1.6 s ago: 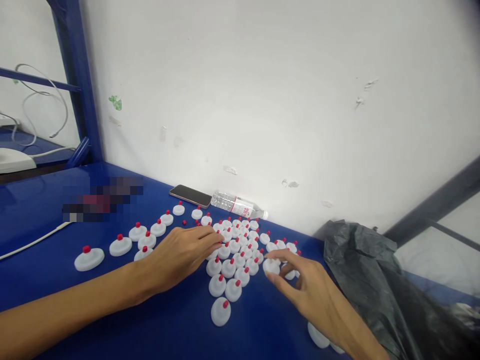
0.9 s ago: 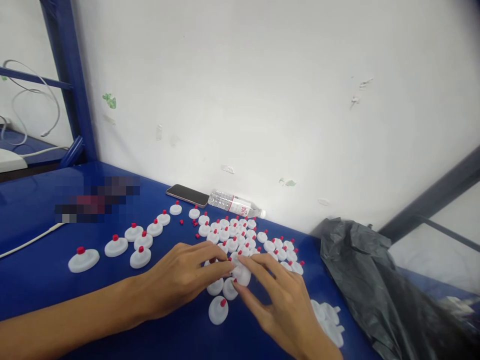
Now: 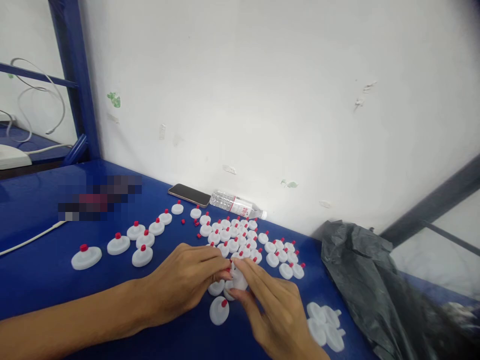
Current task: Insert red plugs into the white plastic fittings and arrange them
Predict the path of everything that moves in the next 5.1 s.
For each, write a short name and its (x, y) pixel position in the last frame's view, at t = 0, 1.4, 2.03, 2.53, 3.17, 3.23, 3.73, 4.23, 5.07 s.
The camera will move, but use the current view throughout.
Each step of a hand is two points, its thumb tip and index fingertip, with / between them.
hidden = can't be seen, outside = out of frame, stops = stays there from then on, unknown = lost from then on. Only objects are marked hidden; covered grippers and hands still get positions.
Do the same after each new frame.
white plastic fitting: (238, 278) (264, 242) stops
white plastic fitting: hidden hidden hidden hidden hidden hidden (314, 309) (283, 305) (242, 275)
small red plug: (229, 269) hidden hidden hidden (266, 237) (266, 237) (266, 237) (266, 237) hidden
left hand: (225, 270)/(230, 275) (173, 231)/(184, 235) (172, 230)/(184, 235) unknown
right hand: (238, 290)/(236, 260) (267, 238)/(264, 239) (268, 239)/(266, 240) (269, 238)/(265, 230) (274, 234)/(267, 229) (279, 231)/(272, 226) (322, 312)/(316, 307) (279, 307)/(281, 295) (238, 282)/(238, 243)

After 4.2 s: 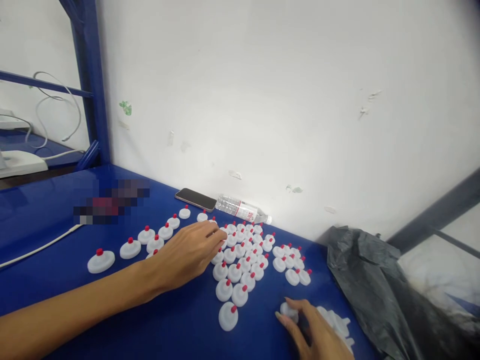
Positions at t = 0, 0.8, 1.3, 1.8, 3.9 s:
white plastic fitting: (289, 311) (254, 281) (256, 278) (249, 282) (284, 307)
small red plug: hidden hidden (237, 269) (230, 272) (287, 300)
right hand: (286, 313)/(287, 301) (247, 288)/(247, 249) (249, 290)/(253, 245) (241, 293)/(236, 259) unknown

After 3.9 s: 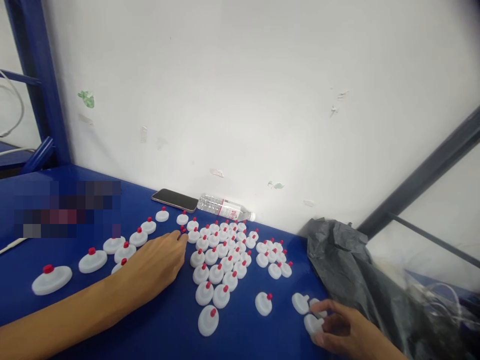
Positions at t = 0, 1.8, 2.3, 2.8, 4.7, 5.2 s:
white plastic fitting: hidden (227, 290) (222, 295) (238, 285) (279, 303) (279, 303)
white plastic fitting: hidden (320, 309) (320, 309) (320, 309) (317, 310) (318, 322)
small red plug: hidden hidden (208, 287) hidden (285, 295) (285, 295)

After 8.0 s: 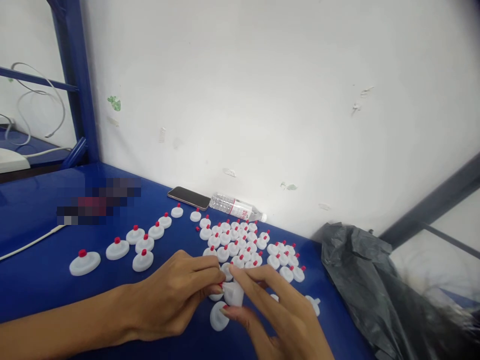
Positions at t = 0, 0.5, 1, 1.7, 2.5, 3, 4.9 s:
white plastic fitting: (233, 293) (250, 282) (283, 277) (272, 283) stops
white plastic fitting: (313, 306) (313, 306) (313, 306) (314, 307) (316, 308) (262, 293) (240, 293)
small red plug: (221, 285) (242, 272) (281, 273) (277, 277) stops
left hand: (209, 283)/(226, 290) (218, 268)/(223, 274) (180, 244)/(197, 227) (178, 243)/(190, 244) unknown
right hand: (232, 306)/(228, 270) (250, 287)/(244, 275) (290, 278)/(280, 277) (299, 279)/(288, 269) (316, 314)/(311, 302) (261, 303)/(249, 285) (239, 305)/(222, 285)

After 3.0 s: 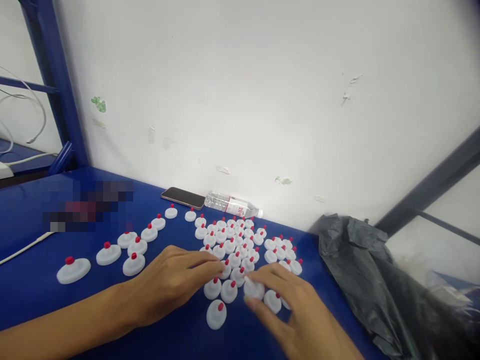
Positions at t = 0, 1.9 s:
white plastic fitting: (253, 289) (231, 291)
left hand: (211, 275)/(224, 273) (210, 291)/(215, 304)
right hand: (255, 299)/(243, 282) (232, 302)/(214, 284)

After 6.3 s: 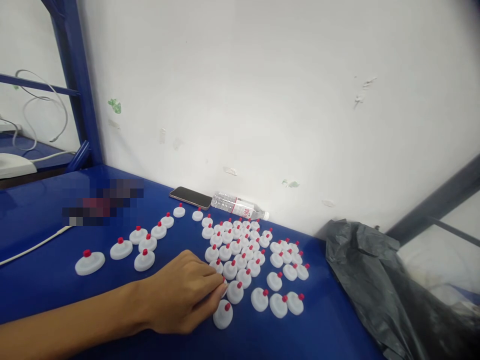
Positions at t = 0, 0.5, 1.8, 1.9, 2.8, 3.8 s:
left hand: (220, 286)/(208, 301) (219, 285)/(209, 300) (219, 285)/(209, 299) (220, 284)/(210, 298) (220, 286)/(209, 301) (226, 304)/(234, 299)

